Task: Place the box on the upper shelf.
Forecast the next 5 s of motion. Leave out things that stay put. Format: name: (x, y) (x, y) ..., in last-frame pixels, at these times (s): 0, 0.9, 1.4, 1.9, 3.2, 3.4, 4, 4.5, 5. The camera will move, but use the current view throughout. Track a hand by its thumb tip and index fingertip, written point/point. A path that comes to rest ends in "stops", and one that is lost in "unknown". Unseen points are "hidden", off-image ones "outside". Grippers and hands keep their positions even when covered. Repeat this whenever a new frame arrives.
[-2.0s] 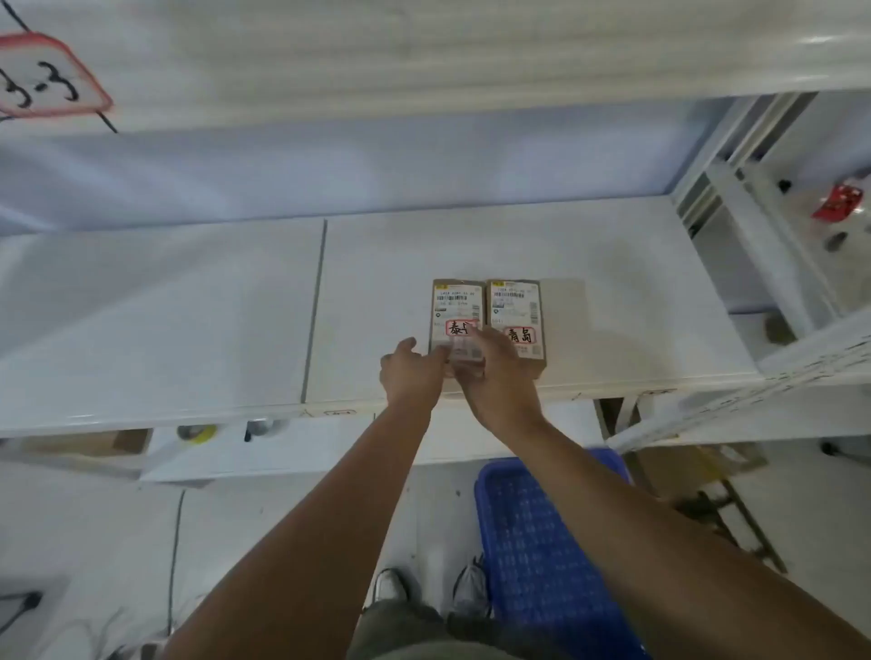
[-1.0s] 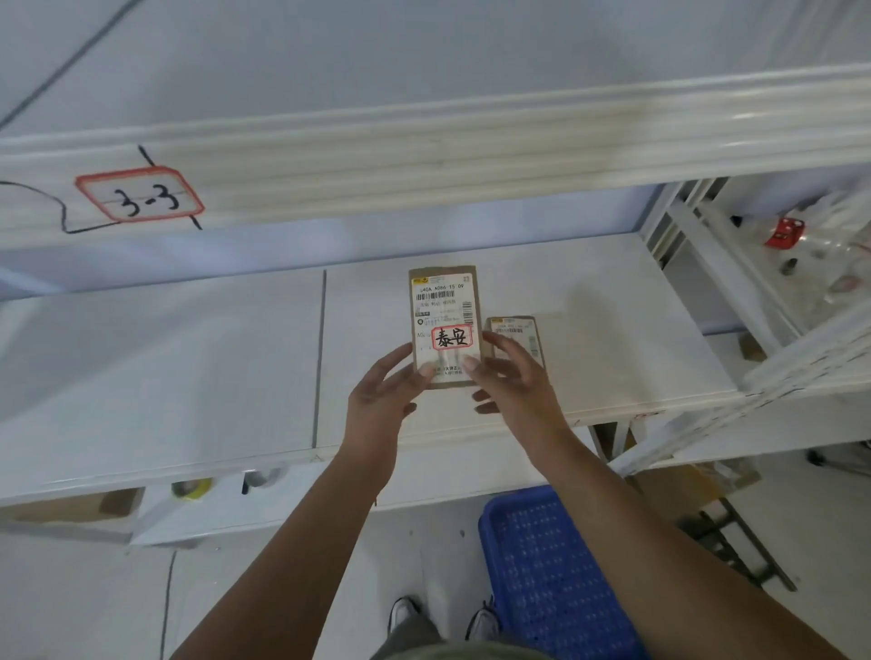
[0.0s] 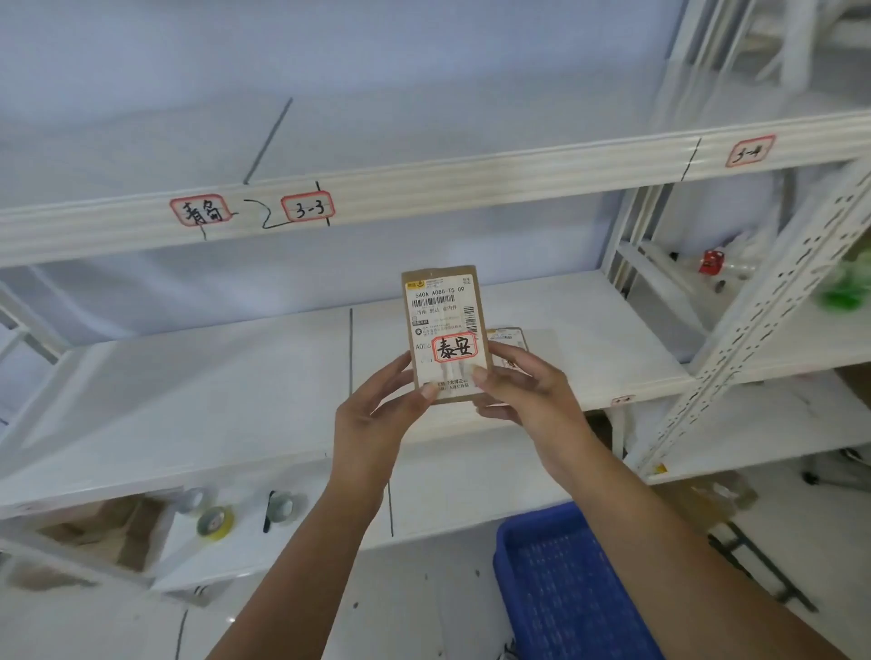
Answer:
small cardboard box labeled 泰安: (446, 333) (382, 317) (126, 362) outside outside outside outside outside outside
left hand: (434, 386)/(416, 351) (357, 421)/(336, 359) (103, 500)/(44, 435) outside outside outside outside outside outside
right hand: (474, 368)/(478, 339) (418, 377)/(424, 334) (162, 410)/(165, 363) outside outside outside outside outside outside

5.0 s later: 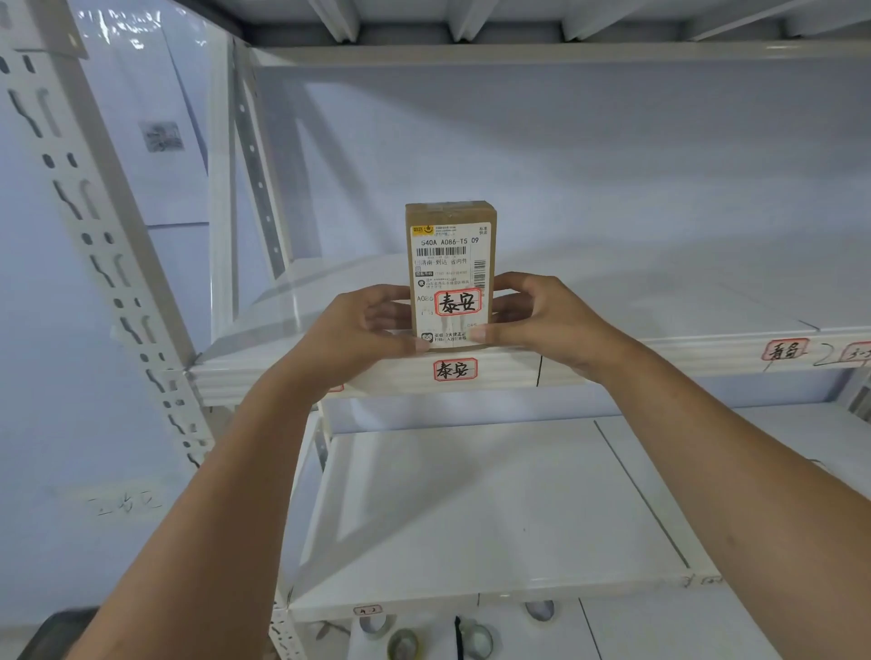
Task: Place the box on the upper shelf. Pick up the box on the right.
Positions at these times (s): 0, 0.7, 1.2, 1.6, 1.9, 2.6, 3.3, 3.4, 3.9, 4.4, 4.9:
small cardboard box labeled 青岛: (828, 497) (828, 497) (828, 497) (828, 497) (828, 497) (828, 497) (828, 497) (828, 497) (828, 495) outside outside
left hand: (424, 350)/(417, 300) (435, 357)/(397, 271) (439, 364)/(432, 337) (594, 446)/(603, 434) (832, 580)/(852, 567) outside outside outside (848, 507)/(833, 517) outside outside
right hand: (473, 336)/(474, 296) (465, 349)/(493, 248) (526, 358)/(526, 330) (648, 464)/(650, 430) outside outside outside outside outside/(859, 498) outside outside

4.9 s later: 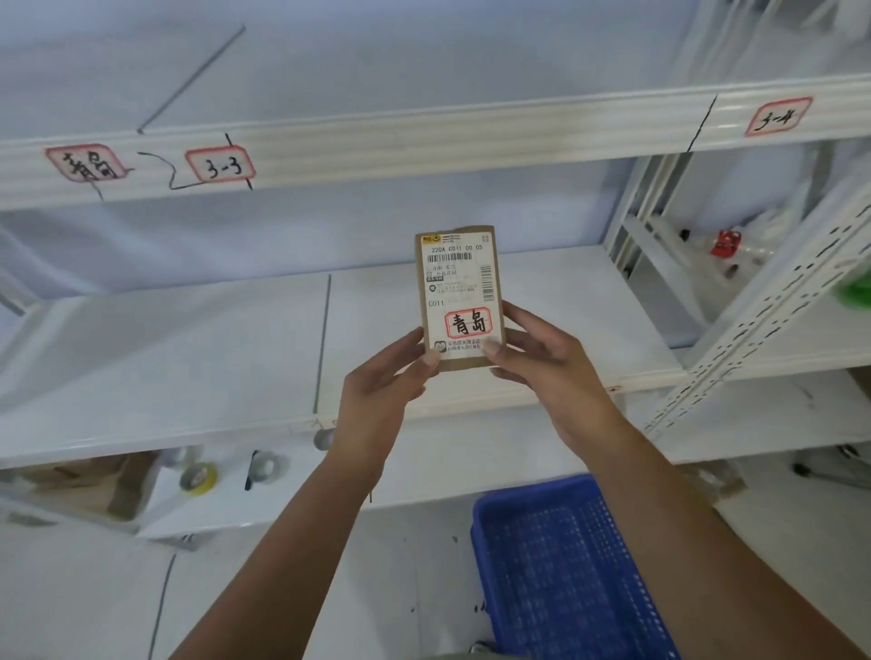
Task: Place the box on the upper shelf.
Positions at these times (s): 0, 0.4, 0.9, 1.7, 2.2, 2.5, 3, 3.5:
small cardboard box labeled 青岛: (460, 297) (440, 306) (360, 267) (34, 35) outside (64, 4) (79, 12) (90, 15)
left hand: (437, 347)/(429, 325) (409, 365)/(403, 336) (313, 362)/(307, 307) outside outside (21, 112)/(1, 27) (34, 139)/(18, 44) (42, 146)/(21, 54)
right hand: (485, 344)/(491, 298) (465, 359)/(473, 303) (402, 321)/(398, 268) (83, 115)/(88, 20) (35, 71)/outside (76, 86)/(91, 4) (93, 98)/(118, 27) (100, 116)/(124, 23)

